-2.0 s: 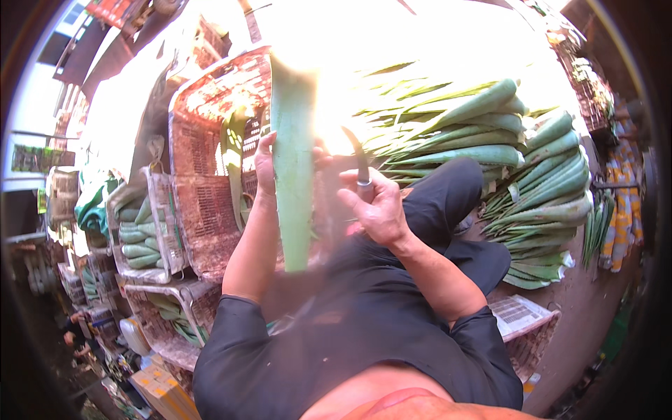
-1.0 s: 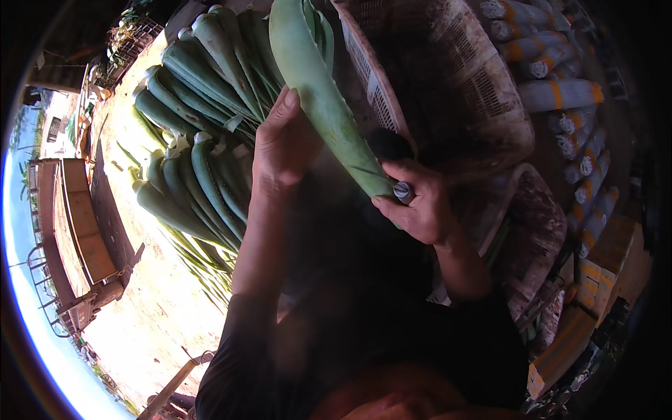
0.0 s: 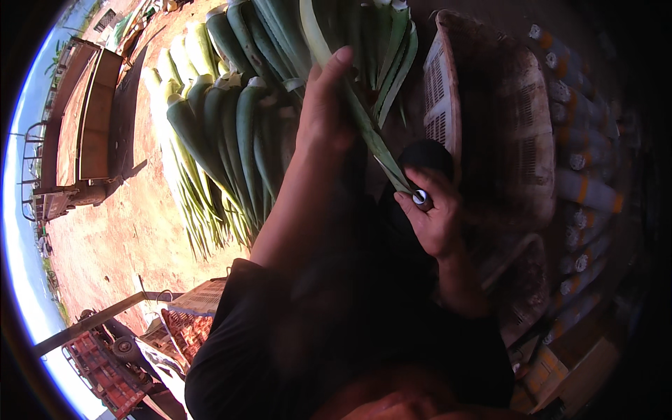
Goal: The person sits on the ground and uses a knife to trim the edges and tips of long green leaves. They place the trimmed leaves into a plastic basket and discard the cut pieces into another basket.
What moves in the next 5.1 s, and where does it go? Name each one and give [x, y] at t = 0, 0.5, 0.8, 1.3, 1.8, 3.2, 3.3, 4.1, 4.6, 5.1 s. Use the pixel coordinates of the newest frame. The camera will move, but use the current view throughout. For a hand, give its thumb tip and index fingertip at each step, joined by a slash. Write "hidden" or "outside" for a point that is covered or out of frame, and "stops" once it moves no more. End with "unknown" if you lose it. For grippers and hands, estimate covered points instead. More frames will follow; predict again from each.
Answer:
curved knife: [418, 195] [437, 154] [407, 135] [411, 134] [403, 130] [223, 341] [225, 343] [240, 330] [244, 340] [254, 328]
long green aloe leaf: [346, 89] [129, 293] [243, 360] hidden hidden hidden hidden hidden hidden hidden
long green aloe leaf: hidden [249, 155] [249, 155] [246, 127] [240, 129] [266, 375] [267, 376] [278, 381] [272, 398] outside
left hand: [336, 47]/[353, 58] [122, 281]/[118, 278] [217, 341]/[201, 359] [267, 143]/[244, 142] [252, 139]/[244, 143] [279, 366]/[283, 343] [281, 368]/[284, 345] [291, 375]/[288, 354] [287, 389]/[276, 376] outside
right hand: [398, 195]/[405, 168] [405, 165]/[409, 146] [384, 153]/[384, 137] [390, 152]/[392, 137] [383, 148]/[386, 135] [233, 330]/[220, 339] [234, 332]/[222, 340] [241, 334]/[237, 332] [248, 342]/[244, 336] [265, 335]/[252, 324]

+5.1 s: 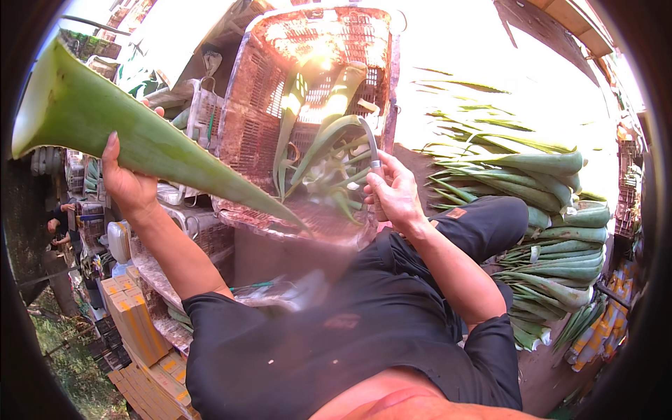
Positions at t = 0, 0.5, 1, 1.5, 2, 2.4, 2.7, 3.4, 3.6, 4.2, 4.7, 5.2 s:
curved knife: [375, 157] [349, 143] [428, 155] [533, 246] [423, 405] [269, 382] [252, 349] [244, 307] [249, 307] [258, 313] [254, 332] [272, 315]
long green aloe leaf: [142, 142] [176, 136] [179, 117] [534, 149] [459, 370] [279, 368] [268, 336] [256, 294] [265, 297] [283, 299] [290, 308] [290, 308]
left hand: [115, 136]/[130, 106] [141, 151]/[141, 131] [137, 127]/[142, 105] [567, 127]/[576, 141] [485, 395]/[477, 387] [524, 346]/[523, 339] [569, 313]/[576, 301] [551, 316]/[560, 310] [552, 306]/[561, 299] [574, 283]/[582, 275] [599, 254]/[607, 243] [566, 262]/[575, 257]
right hand: [368, 176]/[375, 150] [346, 158]/[357, 122] [403, 172]/[409, 160] [512, 281]/[517, 232] [436, 405]/[441, 393] [286, 381]/[281, 372] [267, 350]/[265, 342] [256, 313]/[261, 301] [266, 314]/[267, 303] [272, 318]/[273, 308] [261, 329]/[261, 328] [286, 306]/[281, 303]

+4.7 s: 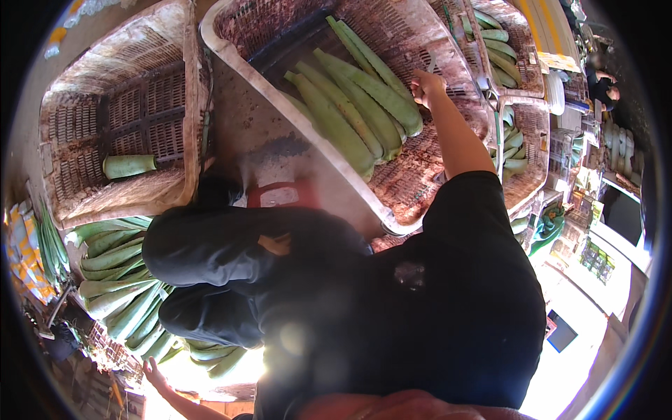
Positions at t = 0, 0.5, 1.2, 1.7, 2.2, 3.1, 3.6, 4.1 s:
curved knife: [426, 71] [403, 102] [239, 99] [240, 75] [230, 65] [139, 277] [318, 342] [339, 306]
stained plastic basket with leaf scraps: [410, 258] [410, 258] [410, 258] [410, 258] [410, 258] [394, 300] [390, 300] [389, 274]
left hand: [148, 358]/[146, 361] [171, 339]/[162, 341] [222, 325]/[214, 327] [262, 314]/[255, 316] [280, 310]/[274, 311] [354, 303]/[356, 311] [372, 292]/[375, 293] [437, 204]/[436, 198]
right hand: [415, 74]/[416, 78] [387, 118]/[393, 120] [230, 125]/[230, 112] [235, 98]/[233, 86] [229, 89]/[228, 72] [158, 275]/[150, 267] [328, 334]/[326, 333] [346, 302]/[346, 302]

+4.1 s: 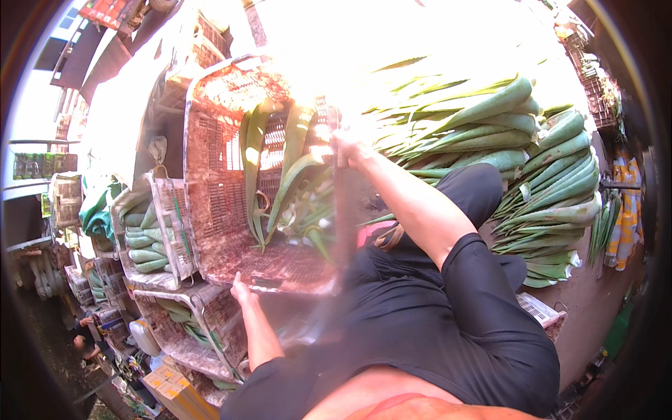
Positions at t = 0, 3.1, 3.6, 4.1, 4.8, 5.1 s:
curved knife: [341, 131] [611, 311] [599, 366] [570, 406] [521, 377] [495, 336]
stained plastic basket with leaf scraps: [268, 176] [604, 225] [628, 257] [612, 330] [573, 341] [573, 341]
left hand: [238, 272]/[239, 273] [543, 112]/[539, 112] [611, 98]/[609, 96] unknown
right hand: [330, 138]/[330, 138] [609, 308]/[610, 306] [606, 354]/[606, 352] [575, 396]/[577, 393] [526, 367]/[526, 367] [504, 329]/[502, 330]

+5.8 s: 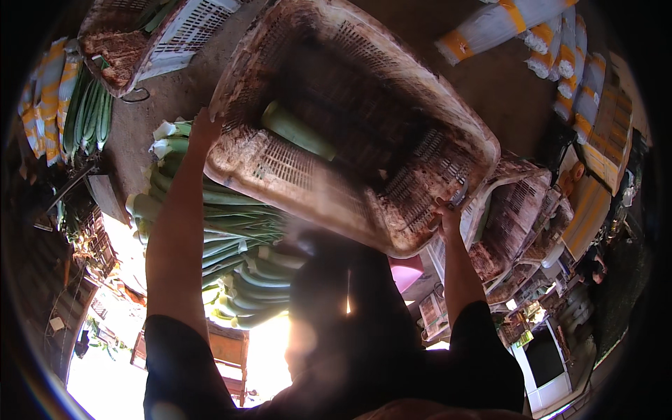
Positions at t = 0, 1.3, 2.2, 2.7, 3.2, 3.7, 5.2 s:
curved knife: [458, 197] [566, 64] [74, 74] [162, 274] [256, 159] [367, 65] [506, 96]
stained plastic basket with leaf scraps: [152, 37] [152, 37] [152, 37] [152, 37] [152, 37] [152, 37] [495, 46]
stained plastic basket with one leaf piece: [352, 126] outside [80, 188] [114, 248] [155, 253] [136, 209] [136, 209]
pink plastic stool: [405, 273] [405, 273] [405, 273] [405, 273] [299, 190] [250, 194] [343, 140]
left hand: [225, 116]/[211, 113] [171, 16]/[157, 35] [87, 325]/[95, 325] [184, 293]/[183, 277] [248, 303]/[252, 304] [221, 134]/[220, 140] [392, 90]/[385, 82]
right hand: [438, 206]/[440, 203] [561, 73]/[561, 68] [71, 122]/[71, 122] [169, 296]/[167, 300] [258, 211]/[261, 209] [362, 85]/[363, 82] [505, 101]/[509, 95]

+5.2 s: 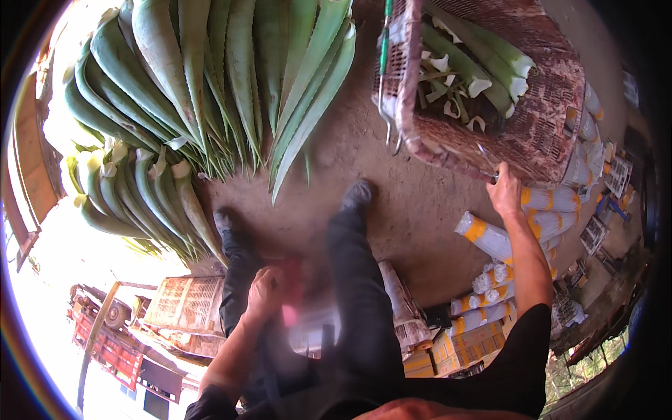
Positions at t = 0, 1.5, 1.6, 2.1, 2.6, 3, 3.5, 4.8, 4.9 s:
curved knife: [492, 171] [348, 254] [288, 270] [244, 356] [375, 299] [349, 357] [342, 297] [331, 333] [340, 338]
long green aloe leaf: hidden [201, 171] [195, 280] [220, 331] [228, 303] [255, 301] [253, 324] [234, 316] [231, 318]
stained plastic basket with leaf scraps: [478, 89] [424, 187] stops
left hand: [286, 282]/[281, 269] [199, 155]/[215, 179] [186, 285]/[211, 289] [188, 343]/[170, 312] [229, 308]/[220, 297] [264, 311]/[264, 293] [266, 328]/[279, 321] [228, 324]/[252, 306] [224, 326]/[248, 307]
right hand: [490, 180]/[498, 169] [307, 257]/[333, 234] [240, 272]/[262, 237] [206, 342]/[215, 333] [359, 295]/[371, 285] [345, 354]/[358, 361] [331, 300]/[336, 284] [323, 335]/[331, 320] [328, 339]/[343, 327]

